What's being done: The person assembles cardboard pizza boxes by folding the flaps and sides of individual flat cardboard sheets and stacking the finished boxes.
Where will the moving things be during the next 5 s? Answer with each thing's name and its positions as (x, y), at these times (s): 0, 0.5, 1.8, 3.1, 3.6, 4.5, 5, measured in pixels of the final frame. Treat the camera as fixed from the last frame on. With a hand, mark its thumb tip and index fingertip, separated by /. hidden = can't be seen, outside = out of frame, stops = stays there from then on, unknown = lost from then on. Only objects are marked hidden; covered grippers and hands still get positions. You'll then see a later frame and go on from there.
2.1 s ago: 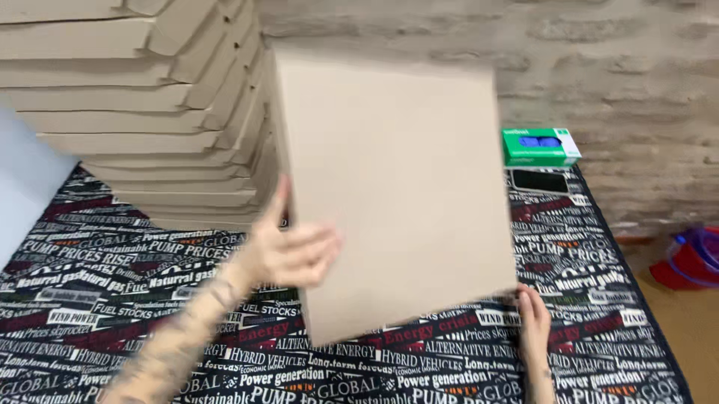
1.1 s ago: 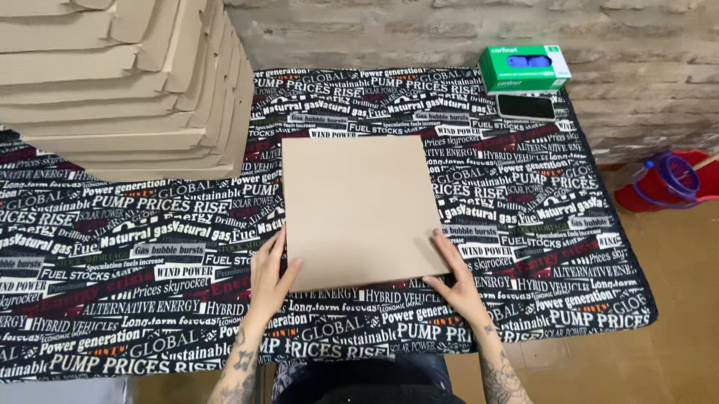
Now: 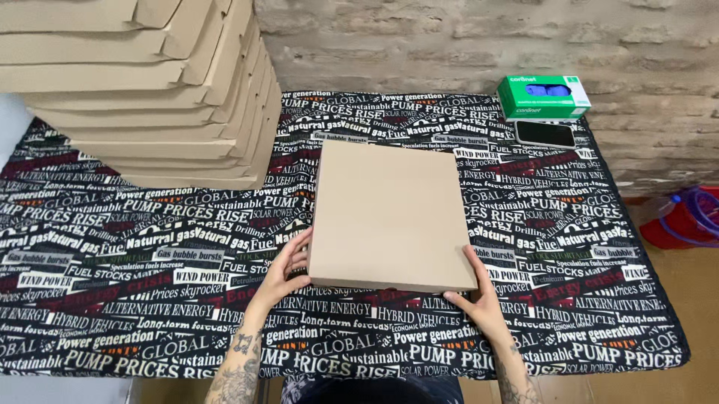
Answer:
cardboard pizza box lid: (390, 213) (391, 212) (411, 194) (402, 213) (406, 217) stops
stack of cardboard pizza boxes: (124, 39) (124, 39) (124, 39) (124, 39) (124, 39) outside hidden
left hand: (311, 278)/(308, 230) (326, 289)/(308, 226) (322, 276)/(296, 220) (292, 275)/(295, 268) outside outside unknown
right hand: (446, 295)/(467, 248) (451, 290)/(476, 246) (499, 223)/(507, 203) (467, 282)/(475, 249) (348, 97)/(328, 52) outside outside

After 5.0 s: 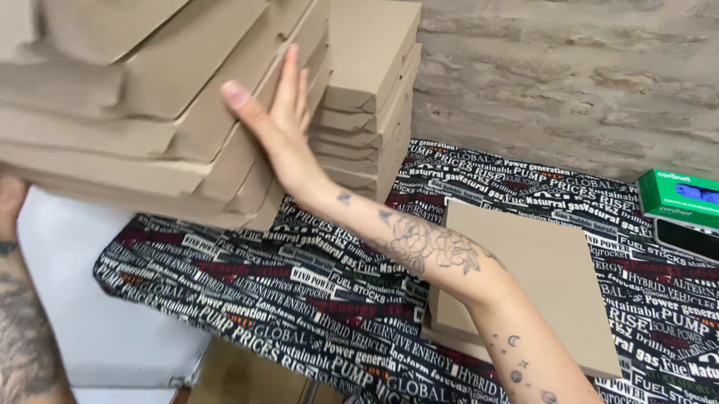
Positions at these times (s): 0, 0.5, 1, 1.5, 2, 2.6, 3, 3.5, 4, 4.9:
cardboard pizza box lid: (528, 281) (528, 281) (528, 281) (528, 281) (528, 281) (513, 280) (529, 233) outside (560, 316) (629, 354)
cardboard pizza box base tray: (455, 337) (455, 337) (455, 337) (455, 337) (455, 337) (455, 337) (560, 362) (518, 239) (508, 214) (508, 214)
stack of cardboard pizza boxes: (152, 101) (117, 206) (212, 189) (234, 191) (346, 227) stops
right hand: (237, 97)/(296, 48) (212, 288)/(262, 203) (340, 320)/(363, 258) (341, 301)/(363, 256) (511, 329)/(595, 313) (579, 344)/(589, 318) (616, 324)/(646, 287) outside outside (554, 388)/(563, 355)

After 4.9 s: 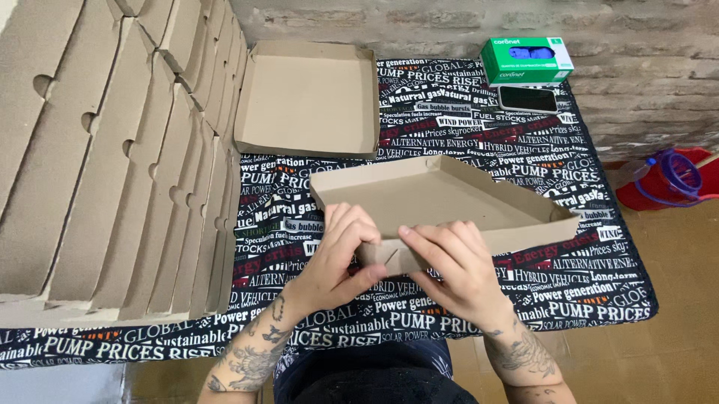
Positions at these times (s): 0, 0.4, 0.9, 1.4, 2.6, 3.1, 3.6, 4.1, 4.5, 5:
cardboard pizza box lid: (440, 208) (461, 215) (456, 216) (382, 219) (414, 226) (442, 231) (447, 228) (445, 222) (445, 228) (431, 239)
left hand: (390, 273)/(377, 251) (377, 239)/(373, 247) (373, 247)/(373, 256) (238, 248)/(254, 261) (385, 308)/(368, 293) (381, 298)/(389, 278) (393, 298)/(388, 299) (371, 299)/(377, 303) (314, 282)/(318, 300) (250, 248)/(243, 247)
right hand: (407, 266)/(403, 233) (400, 256)/(395, 235) (393, 264)/(387, 242) (448, 282)/(452, 257) (407, 317)/(401, 264) (404, 305)/(417, 286) (404, 307)/(403, 278) (420, 278)/(426, 256) (493, 240)/(568, 224) (525, 246)/(570, 197)

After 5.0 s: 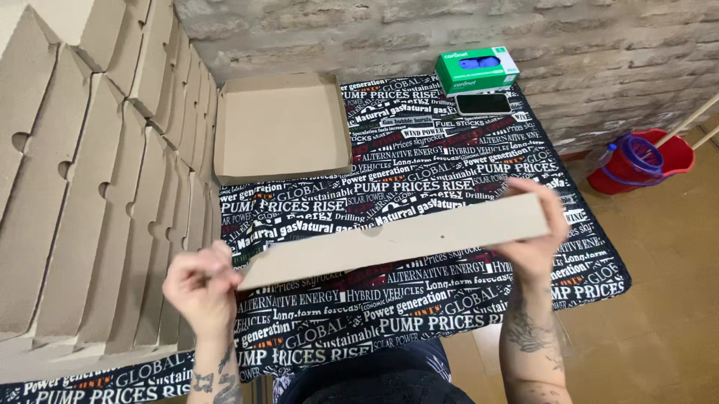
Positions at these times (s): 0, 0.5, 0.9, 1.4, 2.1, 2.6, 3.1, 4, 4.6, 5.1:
cardboard pizza box lid: (393, 239) (464, 237) (447, 233) (442, 234) (440, 235) (437, 239) (391, 232) (463, 247) (448, 235) (446, 236)
left hand: (225, 270)/(219, 270) (386, 277)/(389, 243) (368, 277)/(362, 258) (369, 294)/(352, 279) (367, 285)/(363, 297) (349, 274)/(342, 294) (214, 253)/(227, 259) (363, 277)/(357, 262) (362, 283)/(371, 274) (366, 278)/(358, 288)
right hand: (482, 235)/(512, 186) (400, 280)/(409, 239) (379, 287)/(380, 252) (373, 302)/(372, 262) (374, 304)/(373, 266) (377, 309)/(385, 267) (498, 225)/(568, 176) (390, 282)/(389, 262) (389, 285)/(389, 268) (393, 290)/(393, 276)

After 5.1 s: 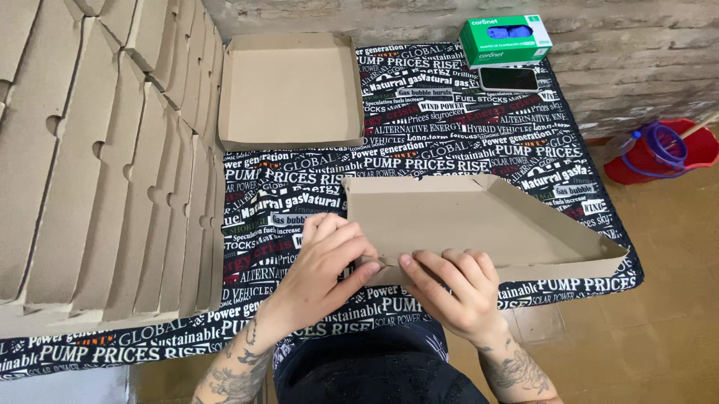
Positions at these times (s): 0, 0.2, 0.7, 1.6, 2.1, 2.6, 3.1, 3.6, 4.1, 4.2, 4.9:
cardboard pizza box lid: (466, 224) (465, 224) (466, 224) (392, 231) (396, 235) (393, 235) (377, 247) (376, 253) (375, 251) (375, 250) (378, 246)
left hand: (378, 264)/(368, 272) (380, 266)/(377, 272) (382, 266)/(383, 276) (307, 283)/(298, 284) (356, 276)/(343, 240) (308, 179)/(297, 157) (290, 222)/(264, 193) (356, 190)/(359, 162) (327, 189)/(305, 162) (323, 193)/(300, 166) (350, 265)/(338, 228)
right hand: (404, 276)/(405, 262) (407, 281)/(408, 261) (405, 283)/(408, 261) (386, 325)/(375, 294) (428, 295)/(442, 257) (473, 265)/(477, 242) (457, 263)/(459, 226) (361, 191)/(363, 164) (399, 182)/(412, 151) (400, 188)/(411, 156) (408, 202)/(424, 172)

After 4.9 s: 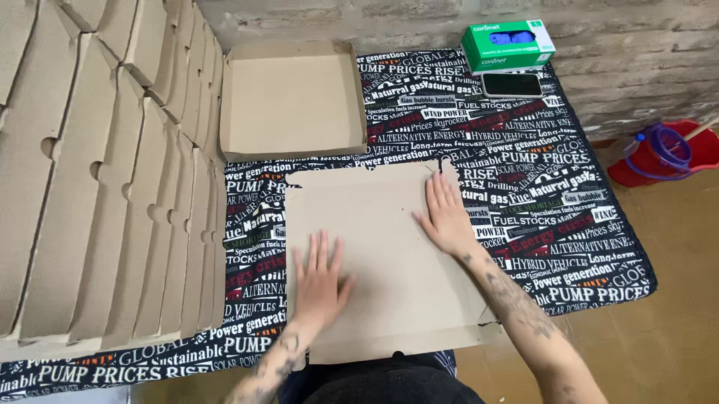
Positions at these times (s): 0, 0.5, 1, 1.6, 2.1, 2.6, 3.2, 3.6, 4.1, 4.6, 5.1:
cardboard pizza box lid: (382, 258) (385, 256) (385, 261) (554, 200) (548, 194) stops
cardboard pizza box base tray: (293, 101) (293, 101) (293, 101) (293, 101) (293, 101) (284, 102) (318, 145) (419, 172) (422, 182) (413, 189) (391, 210)
left hand: (353, 279)/(340, 240) (390, 359)/(377, 295) (320, 349)/(344, 327) (485, 305)/(499, 275) unknown
right hand: (412, 212)/(427, 182) (380, 357)/(377, 305) (492, 338)/(473, 294) (668, 275)/(644, 231) (658, 247)/(650, 217) (379, 173)/(356, 150) (365, 214)/(364, 209) (392, 239)/(382, 215) (384, 244)/(374, 229) (392, 240)/(386, 228) (481, 227)/(519, 169)

